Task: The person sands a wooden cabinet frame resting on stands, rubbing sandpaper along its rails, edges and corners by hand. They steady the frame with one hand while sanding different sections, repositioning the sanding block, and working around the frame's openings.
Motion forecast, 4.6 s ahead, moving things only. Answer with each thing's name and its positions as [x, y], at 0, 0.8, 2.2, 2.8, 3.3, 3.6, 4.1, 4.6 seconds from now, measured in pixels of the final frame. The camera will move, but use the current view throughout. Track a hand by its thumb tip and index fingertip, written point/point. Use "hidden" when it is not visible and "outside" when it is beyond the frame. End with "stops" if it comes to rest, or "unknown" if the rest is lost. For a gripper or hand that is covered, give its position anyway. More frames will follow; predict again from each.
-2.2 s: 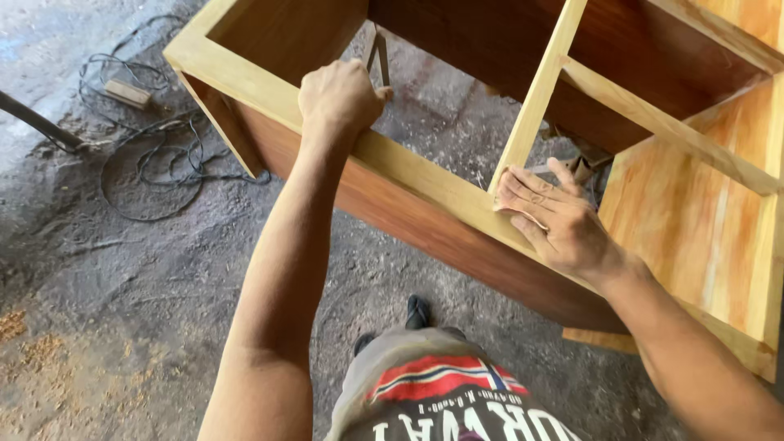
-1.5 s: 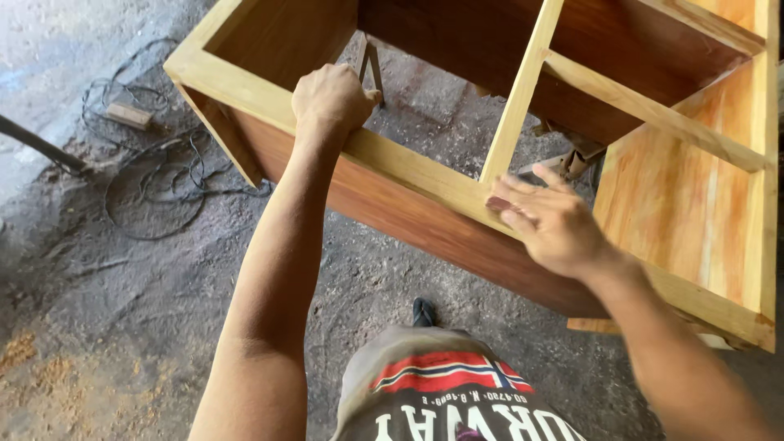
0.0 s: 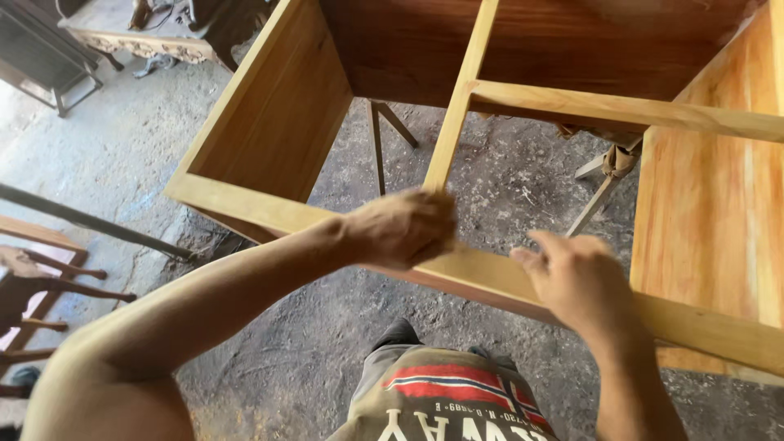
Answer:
folded piece of sandpaper: hidden hidden [436, 199] [366, 231] [511, 287] [496, 294] [464, 307] [735, 182]
left hand: [442, 236]/[438, 232] [460, 167]/[445, 159] [435, 205]/[442, 174] [336, 239]/[353, 222] [482, 303]/[497, 272] [293, 251]/[291, 231] [447, 331]/[444, 313] [420, 170]/[400, 132]
right hand: [515, 252]/[524, 235] [521, 259]/[531, 243] [506, 265]/[515, 246] [515, 256]/[523, 240] [538, 237]/[555, 242] [537, 234]/[549, 233] [470, 328]/[477, 272] [716, 175]/[701, 155]

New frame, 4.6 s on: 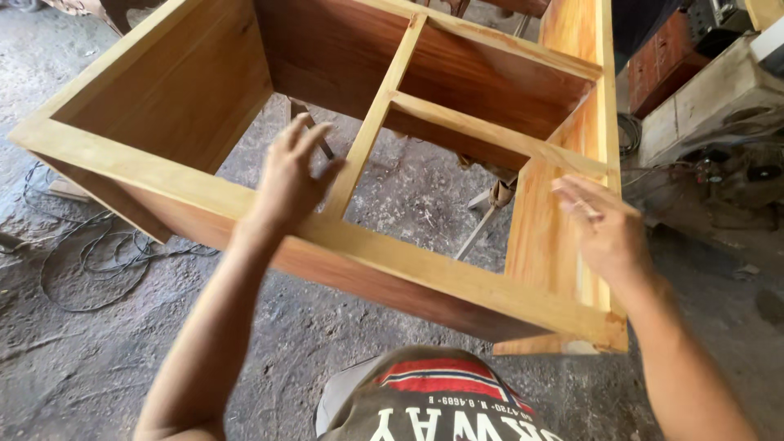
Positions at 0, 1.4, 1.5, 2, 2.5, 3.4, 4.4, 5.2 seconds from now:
folded piece of sandpaper: [578, 206] [408, 105] [441, 124] [409, 107] [381, 147] [394, 127] [443, 125] [539, 150]
left hand: [345, 165]/[330, 126] [317, 165]/[301, 150] [319, 166]/[302, 152] [320, 167]/[301, 153] [319, 169]/[299, 157] [322, 163]/[304, 156] stops
right hand: [567, 200]/[559, 184] [419, 121]/[411, 107] [427, 121]/[419, 107] [417, 112]/[413, 100] [381, 129]/[376, 124] [392, 117]/[385, 109] [428, 123]/[423, 109] [519, 145]/[517, 142]

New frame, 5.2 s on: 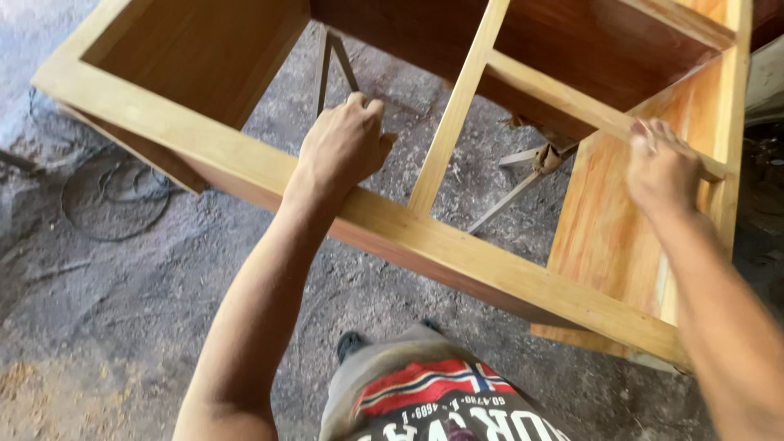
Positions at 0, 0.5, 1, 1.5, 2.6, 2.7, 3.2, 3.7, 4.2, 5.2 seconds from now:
folded piece of sandpaper: [643, 135] hidden hidden hidden [449, 124] [474, 65] [451, 129] [482, 51] [527, 80] [523, 71]
left hand: [391, 137]/[370, 123] [390, 139]/[367, 125] [387, 142]/[369, 116] [386, 150]/[365, 122] [372, 118]/[356, 114] [372, 118]/[355, 115] [378, 118]/[357, 119] [379, 117]/[357, 117] [384, 124]/[362, 115] [384, 127]/[360, 115]
right hand: [619, 125]/[615, 120] [595, 126]/[593, 116] [597, 129]/[600, 119] [598, 133]/[599, 115] [464, 111]/[455, 108] [468, 82]/[461, 76] [460, 102]/[449, 94] [481, 69]/[475, 58] [510, 71]/[507, 56] [506, 69]/[503, 53]

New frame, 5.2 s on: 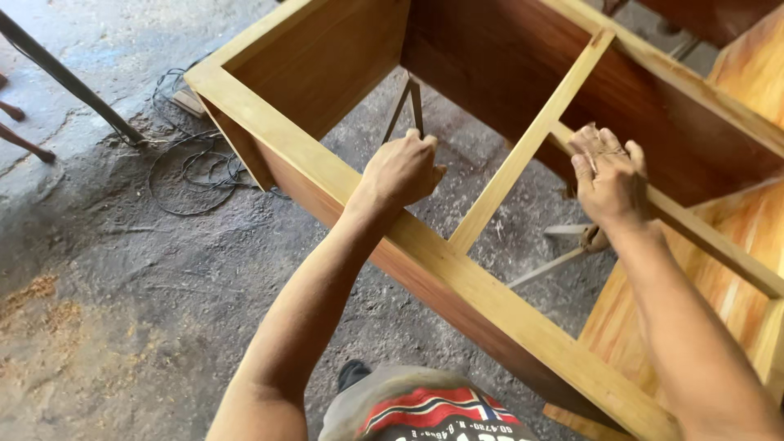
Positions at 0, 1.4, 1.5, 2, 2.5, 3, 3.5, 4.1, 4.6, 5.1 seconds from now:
folded piece of sandpaper: [584, 149] [568, 67] [550, 106] [647, 172] [756, 246] [698, 270] [495, 348] outside outside outside
left hand: [442, 172]/[423, 158] [444, 165]/[423, 157] [446, 167]/[425, 159] [459, 179]/[444, 167] [447, 172]/[430, 162] [433, 161]/[421, 142] [419, 147]/[416, 124] outside/[555, 417] outside outside
right hand: [568, 144]/[567, 130] [563, 67]/[563, 59] [557, 109]/[554, 96] [635, 201]/[637, 187] [743, 235]/[743, 237] [717, 281]/[692, 260] [506, 363]/[517, 337] outside outside outside

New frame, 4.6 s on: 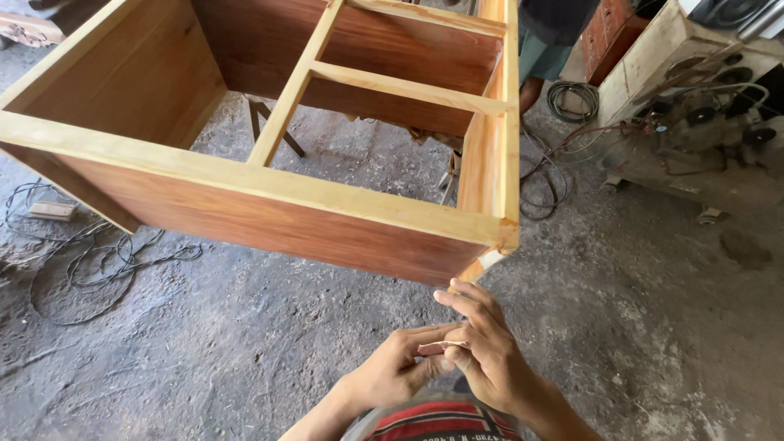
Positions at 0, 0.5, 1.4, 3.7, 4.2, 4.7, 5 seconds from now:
folded piece of sandpaper: [441, 347] [551, 251] [555, 148] hidden hidden [454, 96] [472, 72]
left hand: [454, 365]/[470, 330] [552, 258]/[561, 232] [559, 155]/[564, 137] unknown
right hand: [444, 349]/[449, 343] [607, 278]/[597, 257] [596, 185]/[591, 175] outside outside outside outside

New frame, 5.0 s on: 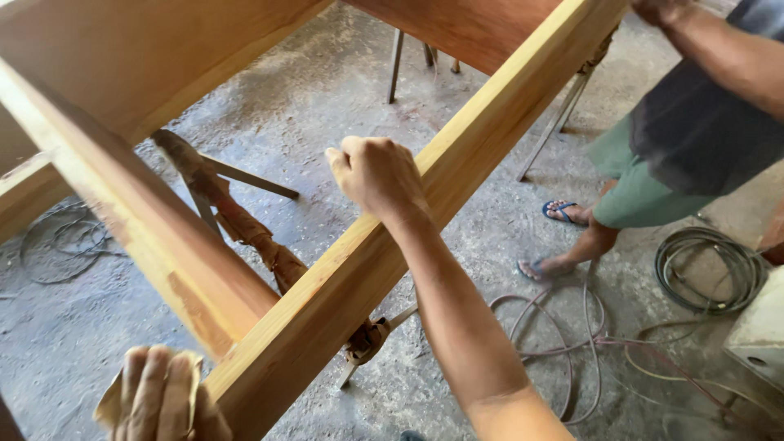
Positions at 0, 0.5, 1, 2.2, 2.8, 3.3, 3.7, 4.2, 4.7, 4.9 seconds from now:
folded piece of sandpaper: [149, 390] [229, 325] outside hidden outside outside outside outside outside [27, 418]
left hand: [198, 382]/[180, 357] [231, 346]/[211, 311] outside outside outside outside outside outside outside [8, 440]/[46, 403]
right hand: [329, 149]/[347, 166] [281, 153]/[318, 168] [230, 215]/[279, 218] [151, 266]/[200, 255] [77, 386]/[140, 352] [73, 393]/[130, 358] [79, 398]/[135, 365] [141, 360]/[169, 327] [190, 324]/[213, 302] [199, 318]/[217, 297]

